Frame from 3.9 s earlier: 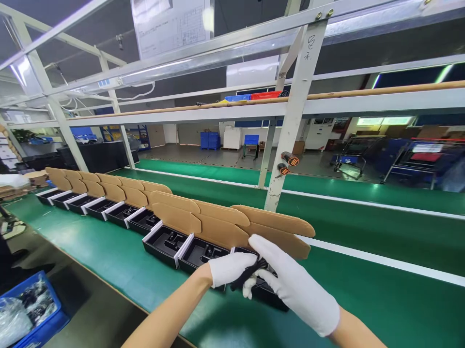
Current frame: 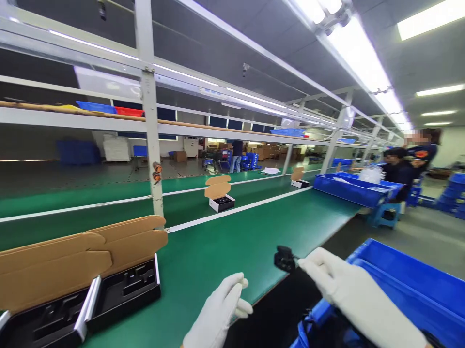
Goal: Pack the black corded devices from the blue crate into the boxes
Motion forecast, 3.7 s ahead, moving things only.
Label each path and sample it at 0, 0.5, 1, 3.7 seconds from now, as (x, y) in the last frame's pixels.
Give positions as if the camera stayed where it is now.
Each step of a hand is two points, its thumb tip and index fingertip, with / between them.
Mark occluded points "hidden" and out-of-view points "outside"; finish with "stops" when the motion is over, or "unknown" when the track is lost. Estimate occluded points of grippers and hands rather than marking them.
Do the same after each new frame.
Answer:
black corded device: (285, 259) (150, 289) (134, 277) (130, 277)
left hand: (241, 280)/(247, 276) (149, 270)/(154, 281) (132, 256)/(144, 273) (136, 251)/(138, 270)
right hand: (300, 255)/(314, 277) (168, 196)/(174, 196) (156, 183)/(163, 186) (144, 262)/(132, 257)

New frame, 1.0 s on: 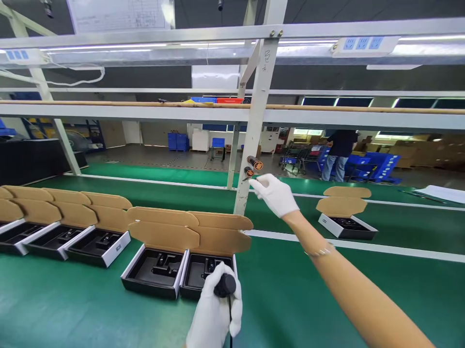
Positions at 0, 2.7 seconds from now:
black corded device: (225, 286) (217, 279)
right hand: (251, 182)/(256, 187) (229, 267)/(218, 254)

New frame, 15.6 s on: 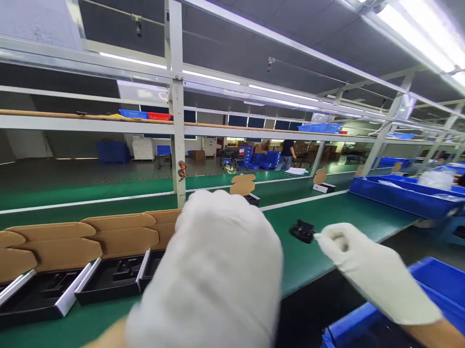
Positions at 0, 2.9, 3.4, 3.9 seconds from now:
black corded device: (303, 232) (192, 250) (177, 264) (183, 247)
right hand: (322, 232)/(331, 242) (199, 250)/(193, 249) (170, 278)/(165, 262) (189, 239)/(179, 232)

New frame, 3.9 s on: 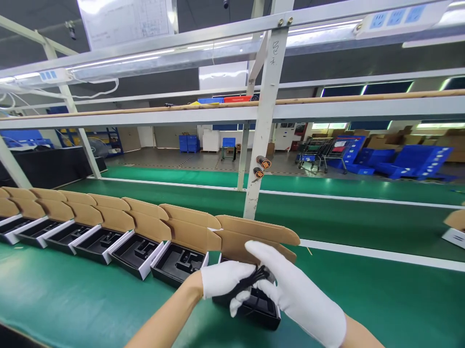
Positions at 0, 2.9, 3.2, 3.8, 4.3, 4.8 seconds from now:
black corded device: hidden hidden hidden hidden (268, 319) (234, 275)

